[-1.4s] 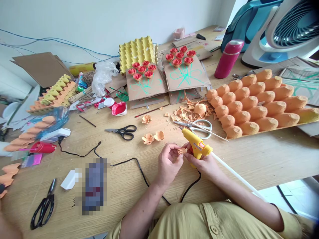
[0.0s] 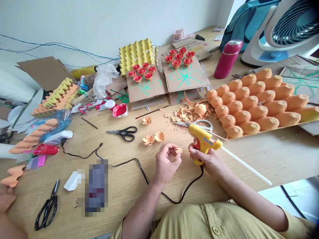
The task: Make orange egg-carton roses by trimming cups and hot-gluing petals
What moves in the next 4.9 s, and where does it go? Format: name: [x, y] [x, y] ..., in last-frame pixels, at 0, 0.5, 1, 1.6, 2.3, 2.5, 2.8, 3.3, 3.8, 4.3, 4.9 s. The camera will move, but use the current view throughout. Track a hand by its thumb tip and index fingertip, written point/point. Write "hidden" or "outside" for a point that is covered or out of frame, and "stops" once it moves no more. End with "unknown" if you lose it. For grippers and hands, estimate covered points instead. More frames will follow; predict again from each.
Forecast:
yellow hot glue gun: [203, 139] [210, 135] [222, 127] [215, 127] [188, 130] [187, 133] stops
small orange rolled rosebud: [178, 151] [148, 140] [159, 143] [170, 148] [173, 148] [174, 147] [177, 147] stops
left hand: [178, 155]/[178, 149] [149, 141]/[145, 139] [161, 145]/[158, 142] [171, 150]/[171, 147] [173, 152]/[175, 149] [173, 151]/[174, 148] [177, 149]/[177, 146] [177, 148]/[179, 145] [176, 148]/[180, 146] [177, 148]/[180, 143] [177, 147]/[179, 145]
right hand: [191, 150]/[195, 146] [200, 141]/[201, 140] [209, 132]/[210, 132] [204, 132]/[203, 130] [181, 137]/[180, 139] [178, 139]/[178, 141] [179, 146]/[182, 143] stops

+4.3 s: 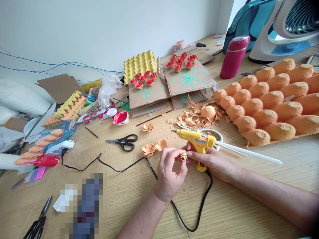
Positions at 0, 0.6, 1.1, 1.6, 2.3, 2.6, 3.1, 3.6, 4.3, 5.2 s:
yellow hot glue gun: [197, 141] [196, 141] [195, 141] [195, 141] [194, 142] [194, 143] [195, 145] [195, 147] [200, 143] [217, 128]
small orange rolled rosebud: [183, 156] [183, 156] [182, 156] [182, 156] [184, 159] [183, 159] [186, 162] [185, 165] [189, 173] [175, 155]
left hand: [183, 159]/[185, 152] [182, 158]/[184, 156] [183, 158]/[184, 155] [183, 158]/[184, 154] [189, 161]/[182, 156] [189, 162]/[182, 157] [192, 166]/[187, 160] [195, 171]/[188, 162] [194, 173]/[192, 170] [176, 157]/[178, 154]
right hand: [187, 153]/[188, 151] [187, 156]/[187, 152] [186, 155]/[186, 151] [186, 157]/[185, 151] [185, 155]/[185, 153] [186, 156]/[184, 154] [186, 157]/[186, 156] [188, 159]/[188, 162] [190, 152]/[189, 156] [204, 138]/[205, 136]

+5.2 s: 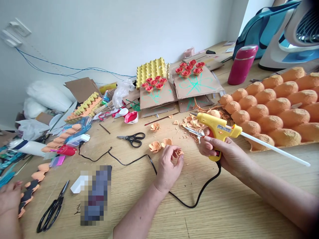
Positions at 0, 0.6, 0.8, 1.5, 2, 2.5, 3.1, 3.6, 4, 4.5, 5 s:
yellow hot glue gun: [218, 128] [231, 121] [245, 114] [222, 125] [217, 128] [213, 132] [230, 124] [243, 120] [236, 123] [216, 133] [207, 137]
small orange rolled rosebud: [178, 153] [177, 153] [177, 153] [177, 155] [177, 157] [177, 156] [181, 156] [181, 156] [181, 156] [176, 158] [150, 167]
left hand: [180, 155]/[181, 152] [175, 156]/[181, 152] [175, 156]/[180, 152] [174, 160]/[180, 156] [178, 158]/[181, 153] [183, 154]/[183, 149] [174, 145]/[175, 150] [189, 112]/[191, 113] [180, 122]/[180, 125] [172, 160]/[175, 157] [149, 167]/[151, 168]
right hand: [206, 137]/[207, 136] [215, 131]/[217, 129] [228, 124]/[231, 124] [207, 135]/[209, 134] [207, 134]/[205, 136] [203, 140]/[201, 141] [215, 128]/[213, 130] [226, 124]/[224, 127] [221, 128]/[216, 130] [204, 141]/[202, 143] [198, 145]/[195, 146]

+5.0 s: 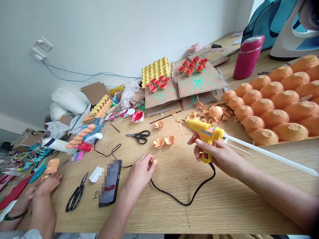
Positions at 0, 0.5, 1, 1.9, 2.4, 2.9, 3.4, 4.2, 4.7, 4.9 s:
yellow hot glue gun: [204, 133] [202, 133] [204, 134] [202, 135] [200, 140] [198, 149] stops
orange egg-carton cup with split petals: [159, 143] [159, 143] [159, 143] [159, 143] [170, 137] [166, 133] [167, 134] [166, 134] stops
orange scalloped egg-carton cup: [169, 139] [169, 139] [177, 145] [181, 147] [178, 149] stops
left hand: [154, 161]/[155, 162] [164, 149]/[164, 143] [178, 148]/[179, 142] [180, 150]/[182, 152] [167, 138]/[167, 140] [168, 139]/[166, 137] [170, 140]/[167, 141] [168, 140]/[166, 141] stops
right hand: [195, 139]/[194, 141] [195, 140]/[194, 145] [196, 141]/[193, 146] [194, 142]/[192, 147] [195, 148]/[191, 156] [196, 159]/[193, 164] [194, 160]/[195, 165] stops

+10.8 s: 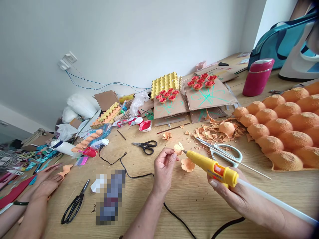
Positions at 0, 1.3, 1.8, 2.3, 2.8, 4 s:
yellow hot glue gun: [213, 169] [213, 168] [211, 168] [220, 150] [219, 139] [215, 150]
orange egg-carton cup with split petals: [178, 148] [176, 149] [175, 149] [169, 144] [169, 144] [171, 145]
left hand: [177, 154]/[176, 156] [173, 153]/[173, 153] [172, 152]/[171, 151] [169, 149]/[167, 148] [169, 150]/[168, 150] [171, 151]/[170, 150]
right hand: [208, 178]/[213, 190] [208, 177]/[213, 188] [206, 178]/[214, 191] [217, 150]/[206, 161] [221, 148]/[218, 153] [215, 154]/[224, 159]

